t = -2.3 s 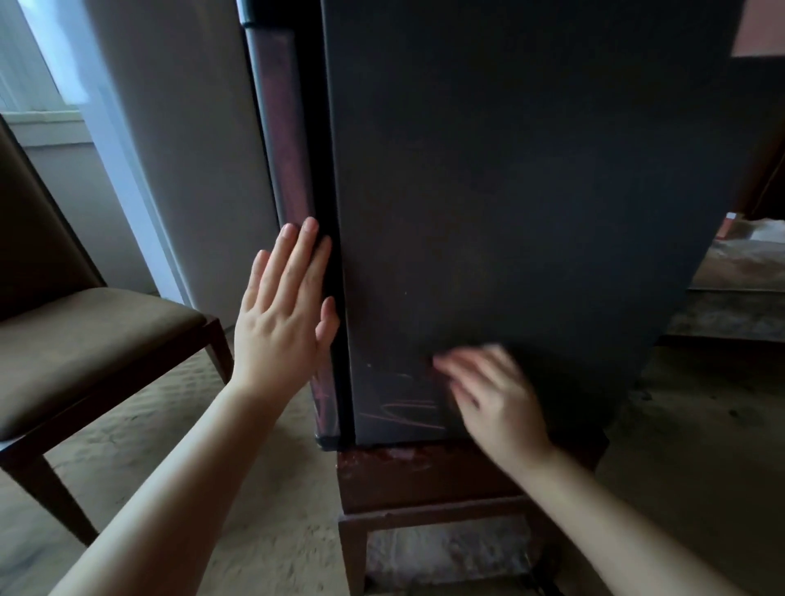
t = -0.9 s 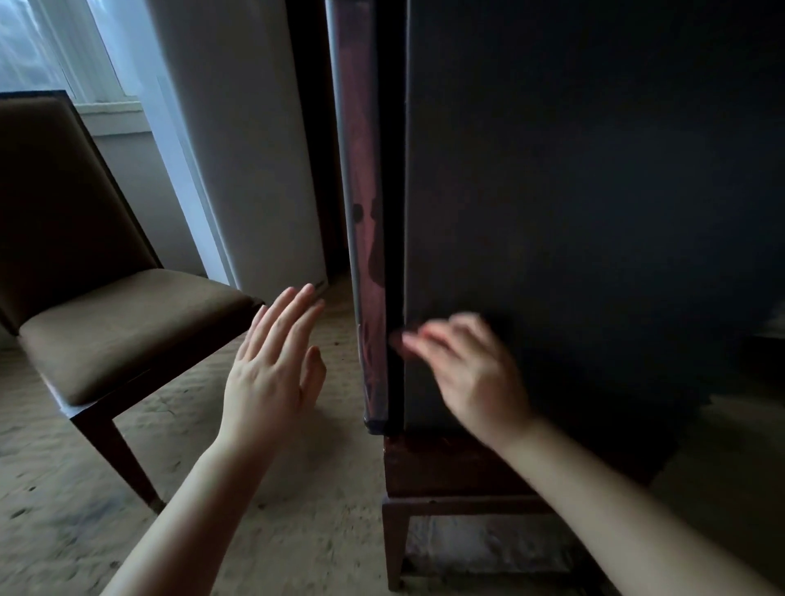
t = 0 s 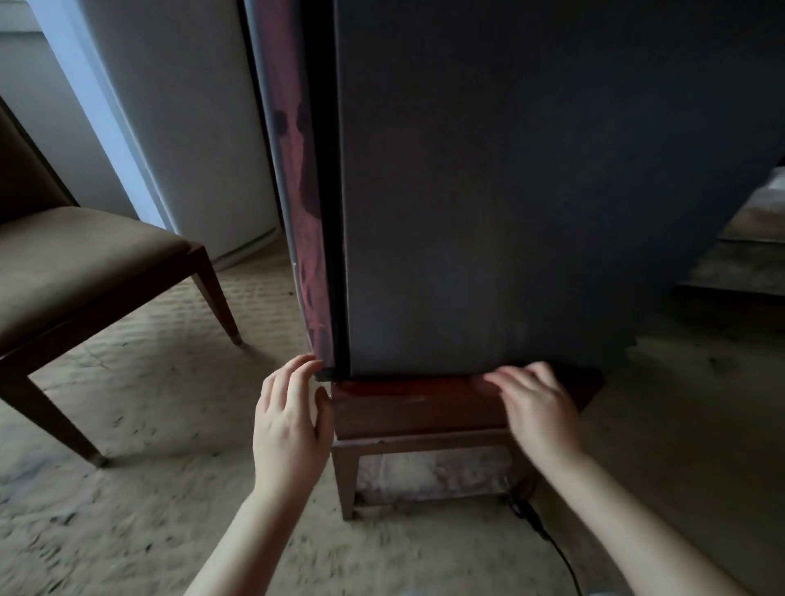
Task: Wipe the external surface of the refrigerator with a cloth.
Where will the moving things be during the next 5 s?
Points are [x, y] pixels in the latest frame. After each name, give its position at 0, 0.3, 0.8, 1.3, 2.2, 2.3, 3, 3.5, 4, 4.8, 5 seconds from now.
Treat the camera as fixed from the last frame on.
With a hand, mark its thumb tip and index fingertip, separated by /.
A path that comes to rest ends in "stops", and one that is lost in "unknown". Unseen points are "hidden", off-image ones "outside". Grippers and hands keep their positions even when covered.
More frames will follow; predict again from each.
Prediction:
dark reddish-brown cloth: [488, 385] [617, 381] [504, 491] [463, 479] [436, 457] [434, 456] [375, 366] [434, 61] outside [268, 163] [283, 254]
left hand: [317, 390]/[315, 363] [403, 420]/[409, 396] [473, 395]/[504, 410] [418, 383]/[455, 397] [422, 436]/[418, 439] [423, 433]/[418, 435] [375, 258]/[379, 268] outside outside [194, 76]/[222, 82] [191, 95]/[216, 95]
right hand: [507, 388]/[492, 374] [642, 395]/[629, 374] [493, 455]/[491, 428] [464, 457]/[464, 438] [459, 441]/[457, 436] [446, 455]/[449, 442] [378, 325]/[383, 294] outside outside [306, 198]/[263, 151] [340, 255]/[286, 231]

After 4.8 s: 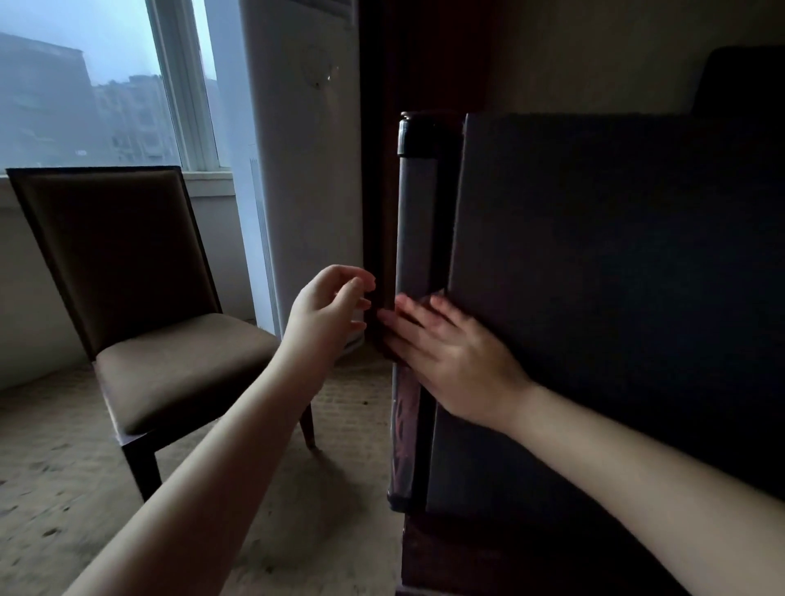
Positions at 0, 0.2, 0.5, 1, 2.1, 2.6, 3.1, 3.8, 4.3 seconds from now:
dark reddish-brown cloth: [390, 329] [387, 392] [413, 250] [376, 500] [438, 504] [506, 124] [550, 196] [766, 158] [749, 135]
left hand: [357, 280]/[372, 282] [353, 291]/[368, 292] [359, 313]/[372, 315] [341, 394]/[353, 395] [383, 417]/[394, 418] [388, 203]/[399, 196] [518, 98]/[516, 61] [493, 116]/[501, 117] [495, 131]/[492, 137]
right hand: [413, 355]/[388, 322] [431, 398]/[392, 375] [438, 271]/[419, 234] [400, 499]/[379, 490] [468, 511]/[443, 507] [507, 110]/[510, 68] [549, 142]/[553, 89] outside [741, 102]/[700, 120]

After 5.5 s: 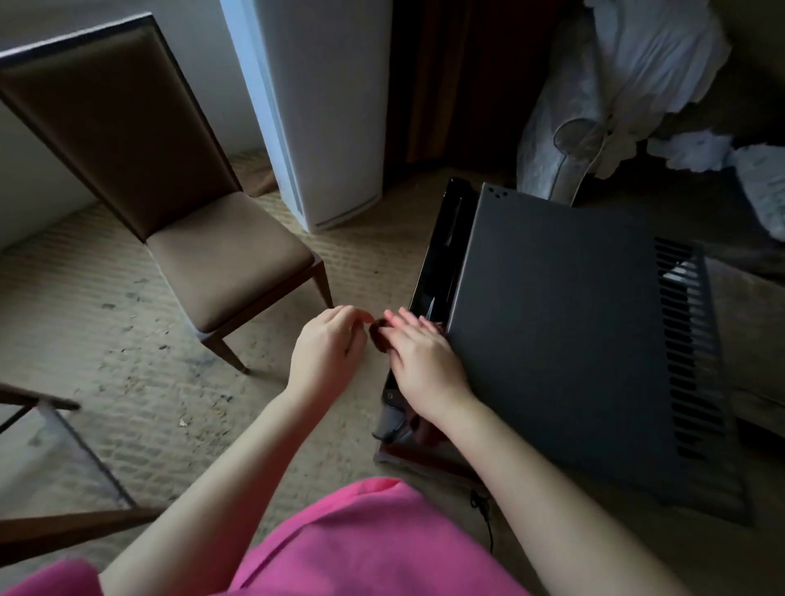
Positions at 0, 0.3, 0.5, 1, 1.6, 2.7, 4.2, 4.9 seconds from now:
dark reddish-brown cloth: [384, 338] [432, 367] [456, 347] [468, 369] [682, 455] [722, 553] outside [660, 555]
left hand: [360, 324]/[367, 323] [390, 321]/[400, 321] [392, 313]/[401, 312] [388, 315]/[398, 308] [586, 429]/[582, 409] [653, 539]/[652, 485] [631, 531]/[648, 486] [701, 553]/[675, 491]
right hand: [392, 351]/[377, 333] [443, 371]/[427, 357] [454, 291]/[448, 266] [472, 323]/[462, 298] [697, 457]/[696, 425] [720, 548]/[741, 545] [779, 583]/outside [664, 551]/[668, 531]

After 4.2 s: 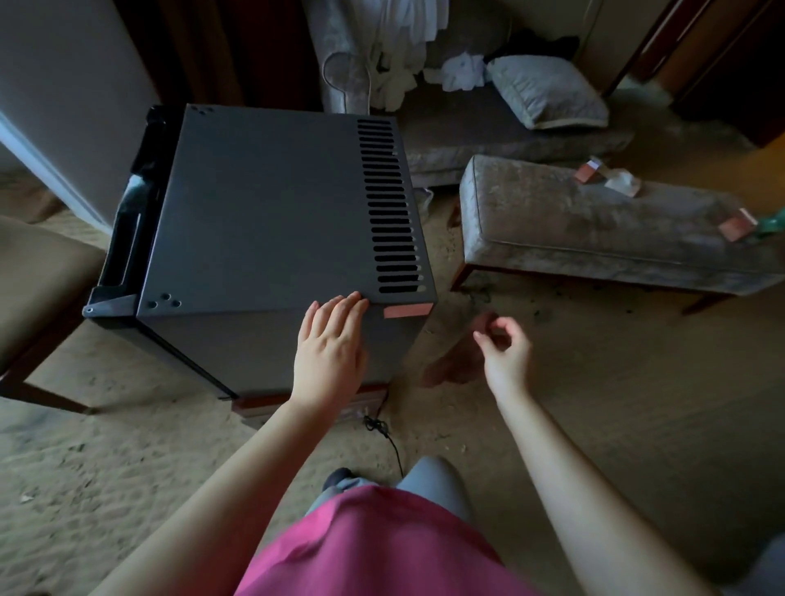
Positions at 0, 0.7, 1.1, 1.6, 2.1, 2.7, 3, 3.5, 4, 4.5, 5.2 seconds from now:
dark reddish-brown cloth: [464, 354] [419, 362] [443, 323] [412, 357] [388, 388] [391, 387] [392, 376] [415, 353] [447, 290] [441, 300] [408, 205]
left hand: [352, 340]/[358, 301] [401, 332]/[378, 297] [417, 351]/[395, 315] [397, 394]/[401, 382] [362, 395]/[363, 397] [366, 395]/[371, 395] [368, 393]/[367, 391] unknown
right hand: [475, 335]/[484, 325] [421, 358]/[425, 344] [444, 329]/[447, 307] [411, 357]/[408, 343] [399, 385]/[398, 368] [391, 386]/[386, 381] [399, 377]/[398, 361] [411, 350]/[413, 333] [458, 281]/[448, 265] [450, 296]/[449, 272] [414, 210]/[410, 201]

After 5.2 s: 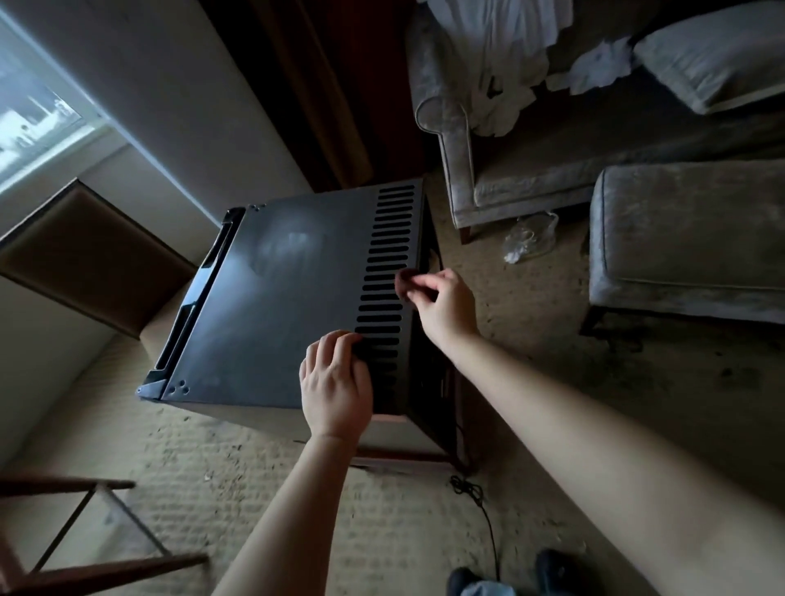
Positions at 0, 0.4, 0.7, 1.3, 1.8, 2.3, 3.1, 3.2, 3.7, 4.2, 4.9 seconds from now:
dark reddish-brown cloth: [407, 286] [399, 387] [400, 375] [425, 228] [416, 217] [434, 175] [512, 192] [508, 197] [490, 224] [506, 235] [442, 193]
left hand: [355, 360]/[360, 342] [359, 362]/[358, 344] [359, 361]/[359, 344] [367, 230]/[367, 236] [382, 212]/[382, 211] [410, 221]/[394, 227] [536, 278]/[510, 293] [531, 280]/[507, 296] [523, 294]/[507, 305] [563, 276]/[549, 283] [494, 241]/[477, 243]
right hand: [411, 292]/[412, 281] [409, 403]/[399, 386] [406, 382]/[401, 366] [421, 210]/[417, 205] [422, 222]/[412, 215] [426, 161]/[419, 158] [501, 179]/[488, 176] [494, 185]/[482, 183] [473, 216]/[466, 216] [508, 235]/[499, 234] [436, 190]/[434, 184]

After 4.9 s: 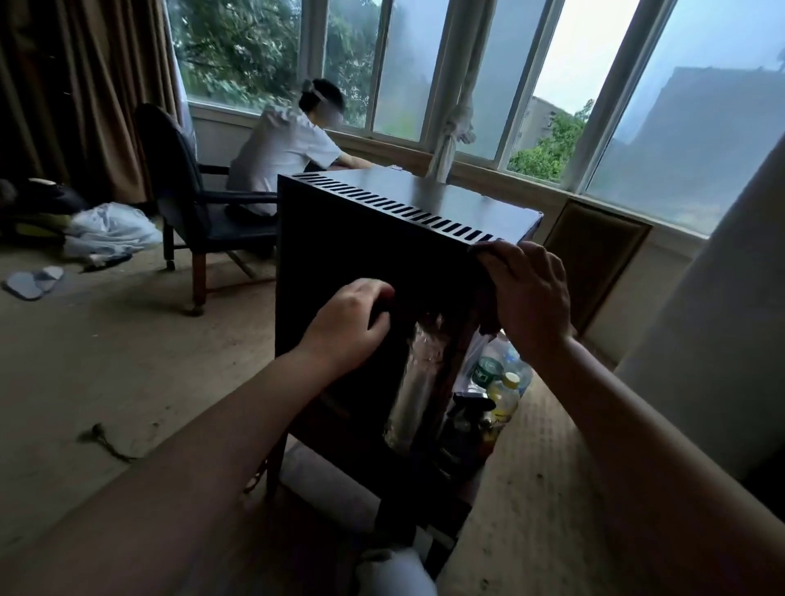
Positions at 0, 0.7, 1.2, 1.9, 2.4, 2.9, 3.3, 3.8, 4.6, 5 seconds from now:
dark reddish-brown cloth: [487, 289] [483, 281] [466, 358] [456, 386] [413, 476] [422, 477] [421, 499] [406, 488] [436, 501] [420, 470]
left hand: [386, 313]/[390, 287] [442, 282]/[464, 245] [417, 326]/[438, 280] [370, 459]/[379, 424] [361, 504]/[363, 479] [374, 499]/[375, 483] [377, 496]/[379, 483] [373, 493]/[375, 479] [376, 486]/[378, 475] [376, 475]/[384, 467]
right hand: [490, 277]/[481, 249] [491, 263]/[486, 257] [474, 358]/[462, 349] [465, 371]/[453, 364] [424, 469]/[413, 461] [430, 466]/[425, 456] [435, 488]/[432, 476] [418, 471]/[417, 464] [445, 493]/[440, 478] [433, 456]/[428, 444]

